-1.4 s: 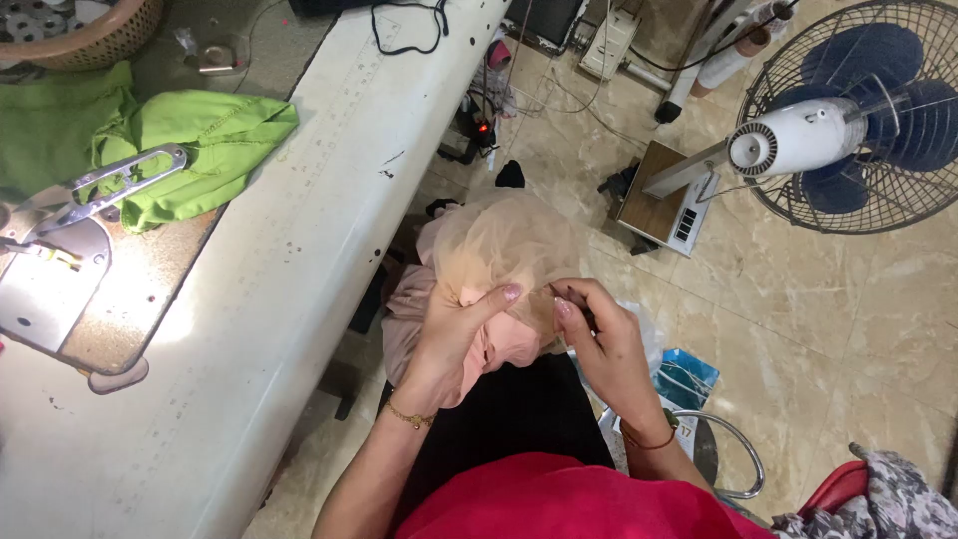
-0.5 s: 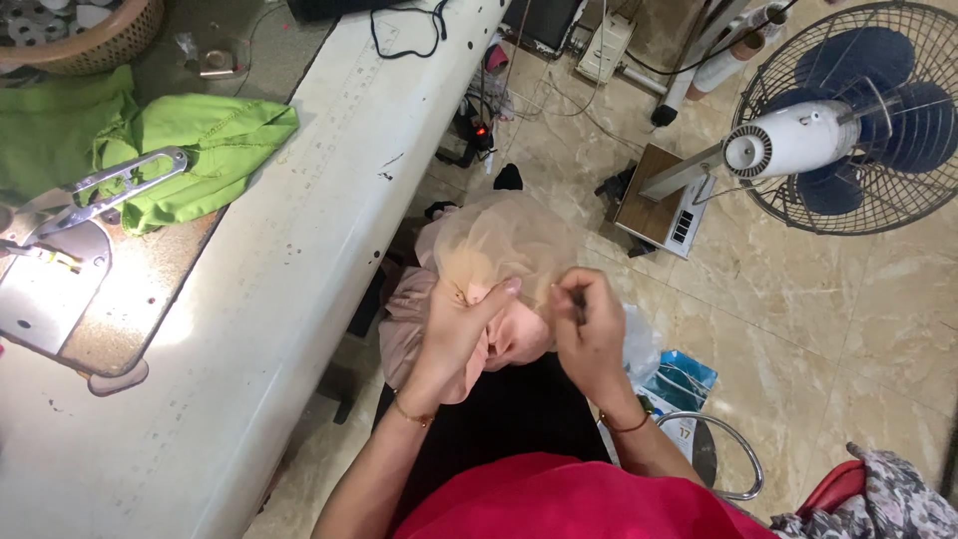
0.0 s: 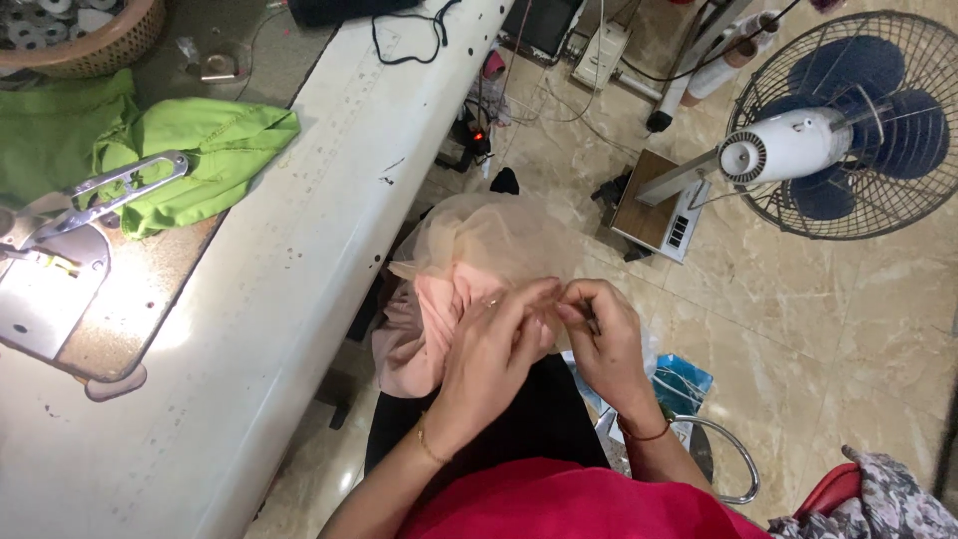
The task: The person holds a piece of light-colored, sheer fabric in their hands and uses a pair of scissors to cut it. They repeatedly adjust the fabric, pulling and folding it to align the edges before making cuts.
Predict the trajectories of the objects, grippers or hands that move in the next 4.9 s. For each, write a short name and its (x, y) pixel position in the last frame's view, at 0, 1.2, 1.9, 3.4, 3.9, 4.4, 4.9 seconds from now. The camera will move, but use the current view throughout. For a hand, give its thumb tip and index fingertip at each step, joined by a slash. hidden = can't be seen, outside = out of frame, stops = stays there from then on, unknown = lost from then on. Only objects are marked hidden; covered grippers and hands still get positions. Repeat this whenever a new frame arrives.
peach garment with sheer tulle: (476, 281) (496, 276) (485, 281) (484, 283) (481, 282) (475, 280) (472, 272)
small thread snip scissors: (587, 316) (584, 317) (554, 301) (553, 297) (579, 305) (588, 294) (567, 311)
left hand: (543, 322)/(554, 280) (537, 311)/(536, 301) (531, 297)/(525, 298) (536, 297)/(529, 298) (535, 315)/(509, 294) (518, 311)/(504, 314) (504, 300)/(495, 283)
right hand: (562, 305)/(569, 298) (571, 317)/(574, 286) (557, 298)/(548, 282) (558, 301)/(550, 282) (551, 299)/(549, 296) (553, 281)/(557, 276) (554, 313)/(537, 282)

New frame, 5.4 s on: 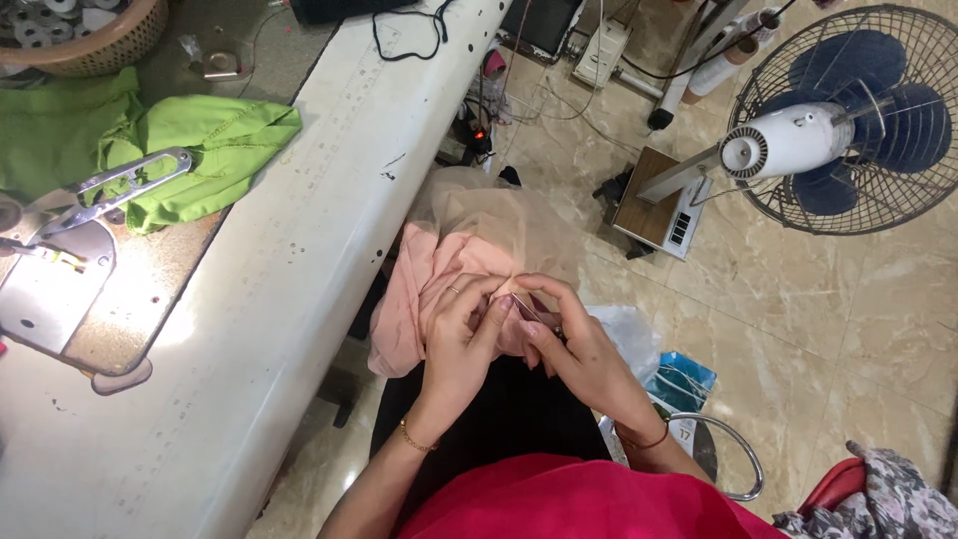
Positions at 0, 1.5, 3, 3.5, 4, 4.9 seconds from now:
small thread snip scissors: (536, 313) (529, 309) (536, 306) (537, 302) (570, 309) (578, 310)
left hand: (507, 300)/(506, 282) (499, 296)/(503, 285) (506, 300)/(513, 288) (508, 297)/(511, 284) (518, 299)/(514, 285) (544, 313)/(547, 301)
right hand: (528, 326)/(522, 279) (523, 320)/(515, 281) (530, 314)/(523, 281) (533, 310)/(521, 277) (538, 311)/(543, 281) (553, 310)/(569, 302)

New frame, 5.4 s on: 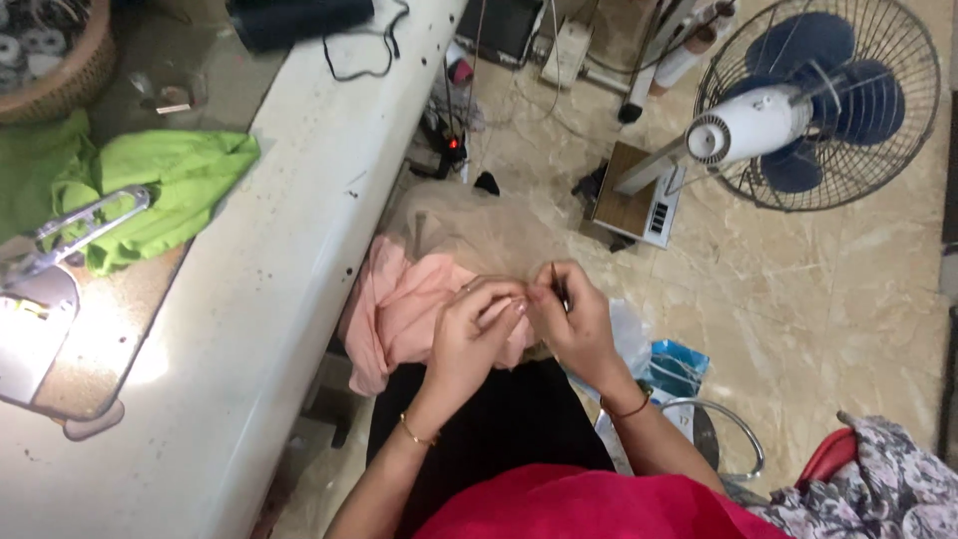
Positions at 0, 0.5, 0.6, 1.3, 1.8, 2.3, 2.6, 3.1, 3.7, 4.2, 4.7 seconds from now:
small thread snip scissors: (560, 289) (547, 293) (545, 294) (532, 304) (514, 306) (509, 309) (527, 303) (550, 305) (562, 307) (518, 314) (515, 315)
left hand: (521, 308)/(519, 298) (508, 312)/(512, 304) (510, 317)/(517, 308) (495, 307)/(493, 309) (493, 304)/(493, 308) (493, 300)/(492, 306) (483, 292)/(485, 298) (492, 308)/(478, 281) (504, 304)/(496, 291) (482, 298)/(479, 292) (486, 297)/(480, 292)
right hand: (536, 288)/(541, 286) (523, 300)/(531, 296) (522, 300)/(530, 294) (544, 302)/(532, 288) (519, 310)/(508, 291) (509, 313)/(506, 293) (515, 302)/(509, 287) (517, 302)/(521, 299) (528, 301)/(533, 294) (514, 326)/(502, 289) (510, 327)/(500, 291)

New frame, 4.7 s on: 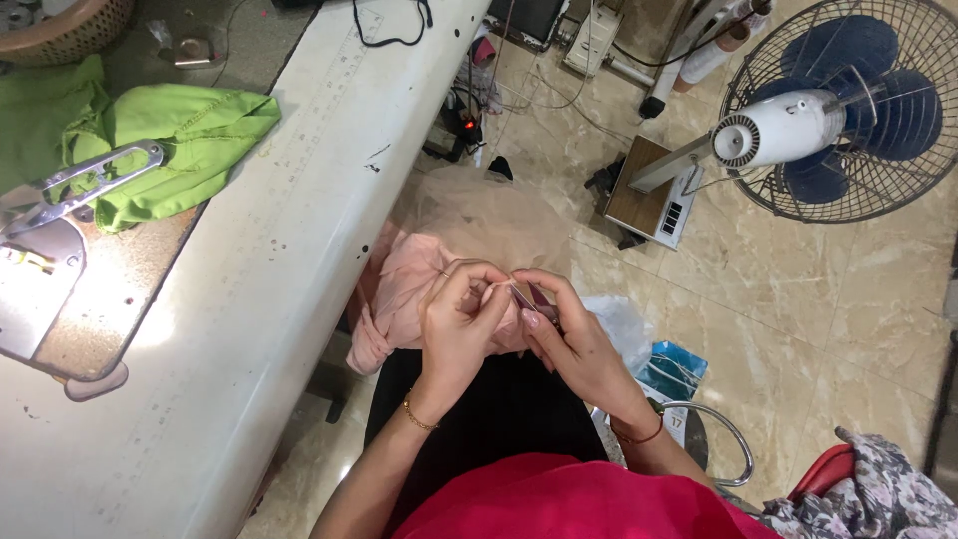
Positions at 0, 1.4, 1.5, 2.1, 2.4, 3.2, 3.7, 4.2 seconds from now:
small thread snip scissors: (533, 302) (543, 301) (543, 297) (540, 297) (540, 296) (591, 266) (561, 286) (600, 269)
left hand: (504, 282)/(498, 277) (515, 288)/(508, 273) (515, 288)/(506, 280) (513, 284)/(507, 278) (513, 286)/(507, 280) (512, 291)/(503, 289) (513, 292)/(506, 271) (491, 316)/(491, 301)
right hand: (527, 314)/(519, 277) (539, 309)/(522, 280) (539, 305)/(525, 274) (534, 309)/(520, 275) (535, 308)/(521, 277) (592, 276)/(584, 242) (540, 291)/(537, 270) (580, 264)/(568, 260)

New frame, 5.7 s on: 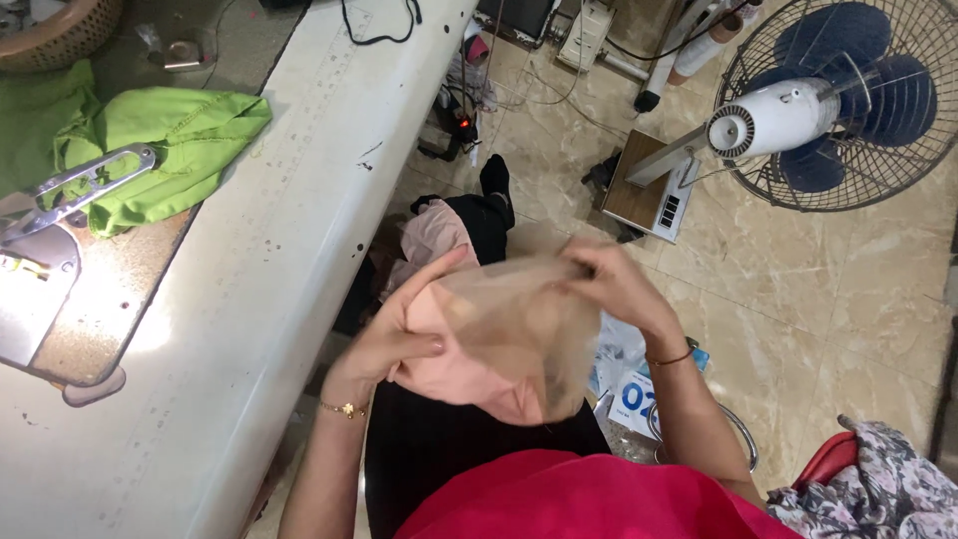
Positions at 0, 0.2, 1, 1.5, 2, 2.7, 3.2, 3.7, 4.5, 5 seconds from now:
peach garment with sheer tulle: (497, 337) (526, 306) (493, 303) (481, 298) (482, 282) stops
small thread snip scissors: (581, 269) (647, 227) (596, 276) (564, 307) (672, 314) (567, 286) (570, 280) (565, 287) (545, 282) (563, 293)
left hand: (443, 345)/(461, 253) (498, 342)/(480, 258) (454, 293)/(487, 272) (497, 299)/(514, 290) (434, 286)/(465, 269) (455, 282)/(476, 267) (462, 287)/(482, 270) (464, 296)/(484, 282) (472, 300)/(482, 288) (478, 291)/(483, 276)
right hand: (559, 289)/(564, 265) (638, 239)/(629, 215) (506, 435)/(510, 413) (529, 310)/(533, 301) (717, 252)/(697, 252) (540, 288)/(537, 271) (538, 276)/(545, 277) (547, 278)/(542, 273) (523, 270)/(518, 266) (552, 252)/(546, 259)

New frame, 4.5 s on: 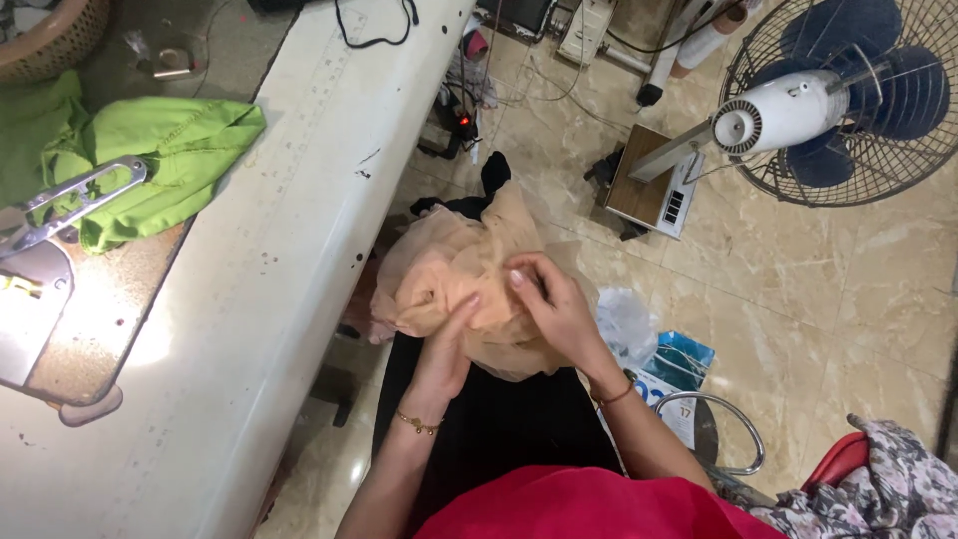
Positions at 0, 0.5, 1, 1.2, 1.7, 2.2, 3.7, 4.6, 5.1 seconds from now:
small thread snip scissors: (539, 284) (557, 296) (587, 278) (564, 266) (563, 298) (573, 306) (578, 347) (539, 361) (538, 362)
left hand: (466, 303)/(476, 291) (471, 295)/(477, 279) (416, 358)/(356, 339) (510, 344)/(480, 298) (497, 275)/(501, 279) (499, 276)/(500, 284) (508, 289)/(512, 289) (508, 304)/(515, 291) (506, 305)/(513, 296)
right hand: (516, 273)/(512, 269) (546, 254)/(540, 261) (575, 241)/(573, 249) (544, 242)/(543, 248) (540, 292)/(535, 274) (544, 297)/(550, 292) (602, 312)/(567, 329) (535, 317)/(525, 341) (532, 318)/(528, 344)

